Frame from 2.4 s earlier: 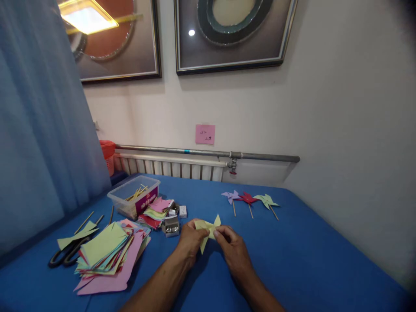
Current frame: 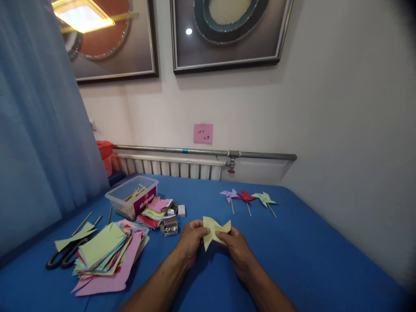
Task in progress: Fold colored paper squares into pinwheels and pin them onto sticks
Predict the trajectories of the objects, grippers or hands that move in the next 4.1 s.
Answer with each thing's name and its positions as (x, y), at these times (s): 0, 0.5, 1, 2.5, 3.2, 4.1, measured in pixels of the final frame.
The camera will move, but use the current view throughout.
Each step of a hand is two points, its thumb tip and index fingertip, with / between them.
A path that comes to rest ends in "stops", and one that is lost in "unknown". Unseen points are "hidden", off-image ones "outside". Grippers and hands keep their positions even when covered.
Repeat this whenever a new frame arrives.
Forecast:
left hand: (211, 230)/(210, 229) (211, 228)/(208, 227) (208, 229)/(207, 225) (208, 222)/(205, 222) (212, 231)/(218, 235) (208, 233)/(216, 233)

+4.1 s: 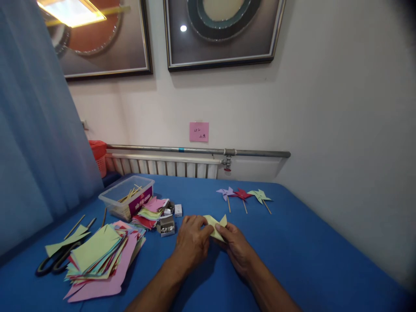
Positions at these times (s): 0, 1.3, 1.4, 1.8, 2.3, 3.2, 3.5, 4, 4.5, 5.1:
left hand: (205, 231)/(213, 231) (211, 231)/(208, 231) (206, 227)/(203, 230) (165, 225)/(166, 227) (166, 229)/(168, 232) (161, 226)/(162, 228) (162, 227)/(162, 228) stops
right hand: (213, 223)/(211, 225) (208, 230)/(209, 228) stops

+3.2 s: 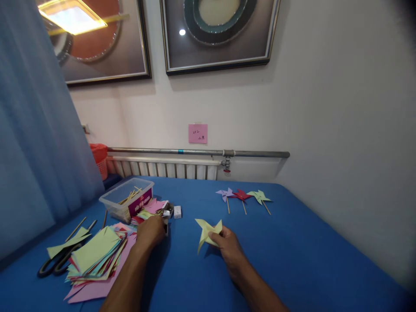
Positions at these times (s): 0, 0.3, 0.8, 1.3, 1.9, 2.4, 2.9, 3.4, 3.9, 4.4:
left hand: (161, 228)/(161, 229) (161, 228)/(161, 230) (162, 227)/(162, 231) (161, 228)/(162, 233) (161, 230)/(163, 232) (161, 228)/(163, 230) (160, 230)/(163, 232) (160, 230)/(163, 232) (164, 227)/(164, 229) (165, 220)/(166, 222)

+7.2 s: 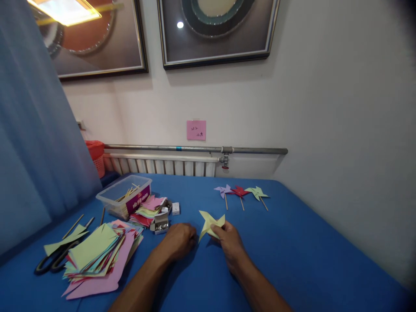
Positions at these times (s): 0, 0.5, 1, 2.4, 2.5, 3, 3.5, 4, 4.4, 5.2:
metal thumbtack: hidden (191, 240) (192, 242) (192, 224) (192, 223) (203, 226) (203, 227) (203, 228) (203, 228) hidden
left hand: (191, 238)/(193, 242) (186, 235)/(189, 239) (187, 240)/(193, 244) (188, 226)/(190, 230) (191, 221)/(193, 225) (205, 227)/(207, 230) (203, 227)/(204, 231) stops

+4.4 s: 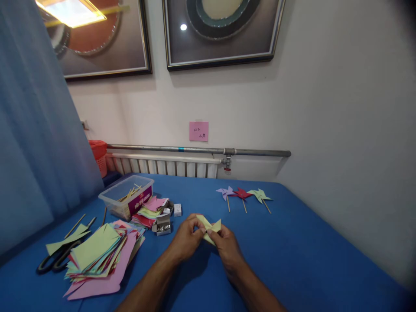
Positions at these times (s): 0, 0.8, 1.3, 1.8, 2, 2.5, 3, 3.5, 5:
left hand: (203, 230)/(203, 234) (203, 229)/(203, 233) (202, 230)/(203, 233) (202, 223)/(200, 223) (208, 226)/(203, 230) (210, 232)/(207, 230) (211, 234)/(208, 232) (211, 232)/(210, 231) unknown

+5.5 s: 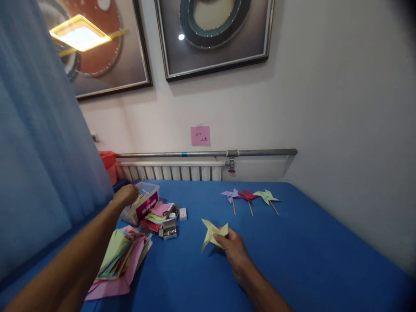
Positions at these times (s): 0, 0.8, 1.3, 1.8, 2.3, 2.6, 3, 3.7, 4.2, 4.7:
yellow paper pinwheel: (214, 234) (215, 231) (216, 230) (219, 228) (223, 225) (229, 221) (226, 223) (219, 228) stops
wooden stick: (140, 184) (187, 215) (196, 219) (197, 223) (200, 228) (207, 236) (198, 228) (203, 234) stops
left hand: (141, 188)/(138, 192) (191, 213)/(189, 213) (198, 223)/(197, 224) (196, 229)/(196, 229) (197, 229)/(199, 235) (202, 237)/(203, 241) (195, 231)/(195, 234) (200, 234)/(200, 241) stops
right hand: (212, 232)/(214, 230) (212, 230)/(216, 228) (212, 230)/(217, 228) (215, 227)/(220, 225) (219, 224)/(225, 222) (224, 220)/(230, 221) (221, 223)/(227, 221) (215, 226)/(221, 226) stops

